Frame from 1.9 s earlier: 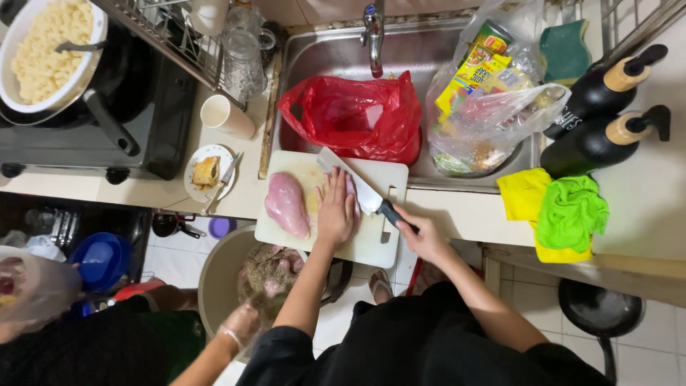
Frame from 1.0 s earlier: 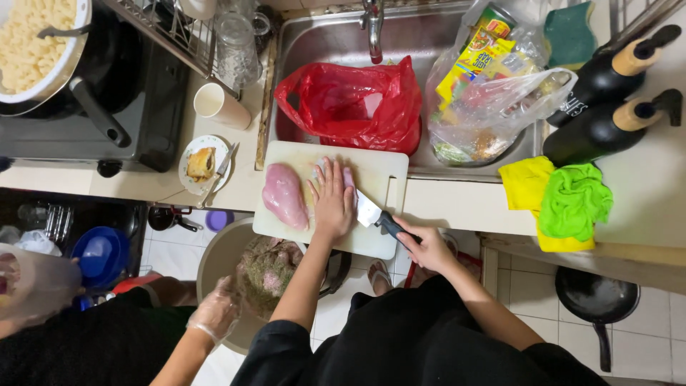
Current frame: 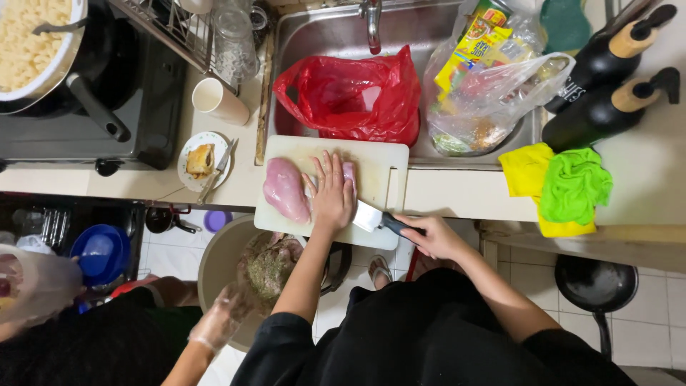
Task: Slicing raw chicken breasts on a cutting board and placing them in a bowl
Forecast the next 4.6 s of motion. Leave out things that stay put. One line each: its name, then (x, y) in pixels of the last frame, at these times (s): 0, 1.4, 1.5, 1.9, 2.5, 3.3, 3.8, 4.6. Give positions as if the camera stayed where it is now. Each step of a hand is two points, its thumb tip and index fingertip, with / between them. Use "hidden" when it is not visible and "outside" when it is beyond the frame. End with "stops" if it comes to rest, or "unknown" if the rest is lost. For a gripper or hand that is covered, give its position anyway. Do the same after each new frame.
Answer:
large kitchen knife with black handle: (370, 217) (420, 236) (410, 230) (345, 233) (321, 238) (394, 221) (375, 209) (354, 210)
smaller raw chicken breast: (346, 180) (346, 180) (346, 180) (346, 180) (346, 180) (344, 171) (317, 167) (268, 308)
raw chicken slice: hidden (322, 175) (322, 176) (300, 217) (293, 211) hidden hidden hidden
left hand: (351, 180)/(336, 155) (330, 181)/(314, 172) (322, 186)/(319, 174) (281, 204)/(283, 207) (282, 203)/(281, 219) (339, 194)/(315, 169) (317, 191)/(288, 172) (240, 279)/(234, 274)
right hand: (407, 232)/(398, 218) (463, 294)/(460, 262) (450, 295)/(447, 269) (381, 285)/(369, 250) (353, 290)/(339, 259) (408, 279)/(414, 247) (398, 269)/(401, 235) (380, 266)/(381, 234)

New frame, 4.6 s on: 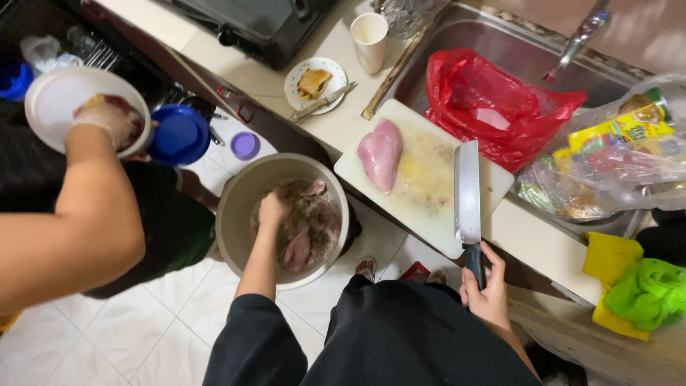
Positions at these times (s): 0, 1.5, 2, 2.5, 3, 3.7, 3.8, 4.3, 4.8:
large kitchen knife with black handle: (469, 209) (407, 211) (424, 189) (421, 174) (422, 165) (421, 191) (433, 179) (439, 236) (437, 243)
plump raw chicken breast: (381, 154) (378, 105) (360, 101) (349, 95) (341, 97) (347, 95) (358, 92) (464, 144) (460, 178)
left hand: (290, 210)/(285, 204) (392, 107)/(381, 96) (372, 104)/(362, 88) (361, 99)/(349, 85) (356, 96)/(340, 85) (365, 96)/(347, 85) (374, 97)/(355, 83) (453, 146)/(459, 138) (379, 176)/(375, 156)
right hand: (467, 270)/(482, 243) (400, 263)/(415, 242) (424, 238)/(435, 214) (436, 215)/(438, 191) (451, 199)/(449, 176) (461, 214)/(452, 193) (470, 215)/(464, 192) (468, 275)/(467, 250) (446, 299)/(458, 274)

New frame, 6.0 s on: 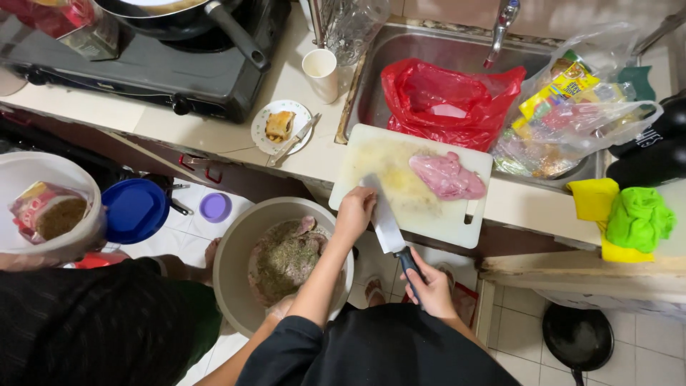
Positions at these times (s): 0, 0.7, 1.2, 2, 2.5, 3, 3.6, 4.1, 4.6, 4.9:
large kitchen knife with black handle: (389, 231) (667, 122) outside (628, 99) (670, 91) (638, 150) outside (626, 173) (555, 188) (525, 197)
plump raw chicken breast: (447, 176) (447, 176) (447, 176) (447, 176) (447, 176) (447, 176) (447, 176) (465, 178) (464, 181) (460, 181)
clear plastic bag of wrappers: (566, 113) (566, 113) (588, 96) (572, 106) stops
left hand: (373, 198)/(376, 193) (458, 147)/(463, 136) (610, 123)/(611, 97) (564, 139)/(567, 134) (568, 132)/(575, 122) (573, 122)/(576, 114) (578, 111)/(583, 90) (450, 193)/(464, 153) (461, 192)/(480, 169) (453, 186)/(467, 171)
right hand: (409, 271)/(414, 248) (669, 194)/outside outside (641, 145)/(645, 124) (669, 151)/(679, 120) (665, 186)/(647, 161) outside (669, 237)/(675, 206) (597, 238)/(594, 212) (567, 240)/(563, 213)

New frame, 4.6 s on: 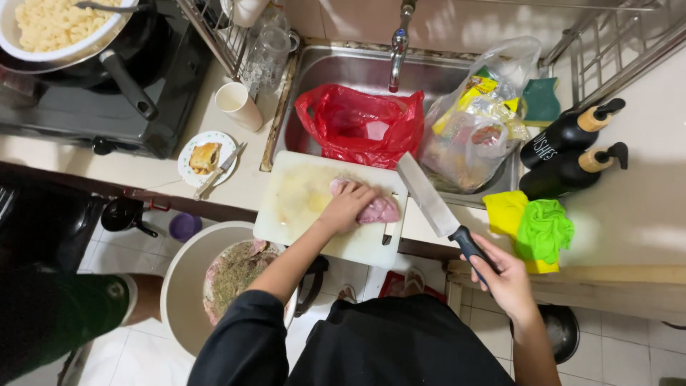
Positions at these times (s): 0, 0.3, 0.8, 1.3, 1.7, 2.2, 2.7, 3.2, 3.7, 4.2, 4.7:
large kitchen knife with black handle: (437, 212) (418, 220) (394, 215) (368, 209) (345, 212) (333, 216) (326, 212) (325, 212) (372, 231) (320, 219) (312, 201)
plump raw chicken breast: (370, 205) (369, 204) (341, 202) (332, 200) (322, 201) (317, 206) (329, 207) (328, 206) (318, 201) (318, 205) (322, 206)
left hand: (364, 216)/(379, 194) (359, 210)/(371, 195) (346, 196)/(333, 189) (325, 202)/(326, 191) (321, 204)/(321, 197) (316, 202)/(312, 200) (315, 204)/(310, 200) (314, 203)/(311, 196) (313, 201)/(297, 192) (305, 210)/(288, 194) (307, 209)/(290, 194)
right hand: (472, 261)/(472, 234) (453, 261)/(453, 234) (430, 260)/(428, 229) (400, 258)/(395, 225) (379, 260)/(369, 229) (361, 261)/(350, 228) (352, 263)/(346, 231) (346, 265)/(344, 233) (398, 300)/(401, 263) (342, 267)/(338, 240) (334, 245)/(325, 221)

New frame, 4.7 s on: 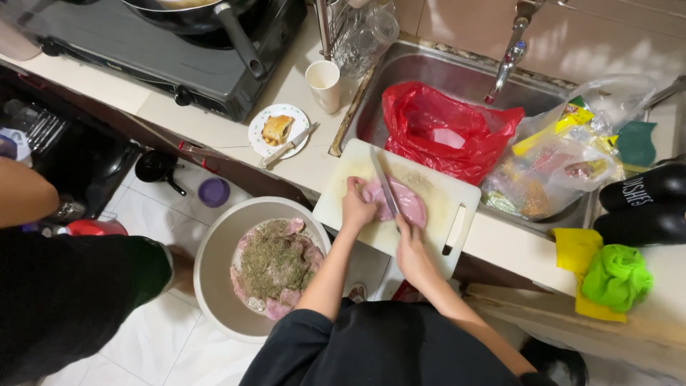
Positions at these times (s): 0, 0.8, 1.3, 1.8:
large kitchen knife with black handle: (389, 196) (401, 221) (394, 202) (413, 237)
small raw chicken slice: hidden (374, 203) (363, 201) (276, 310)
left hand: (378, 202)/(363, 184) (372, 205)/(356, 187) (359, 203)/(346, 190) (275, 268)/(261, 243)
right hand: (403, 245)/(399, 218) (415, 271)/(410, 242) (410, 251)/(404, 220) (432, 289)/(431, 259)

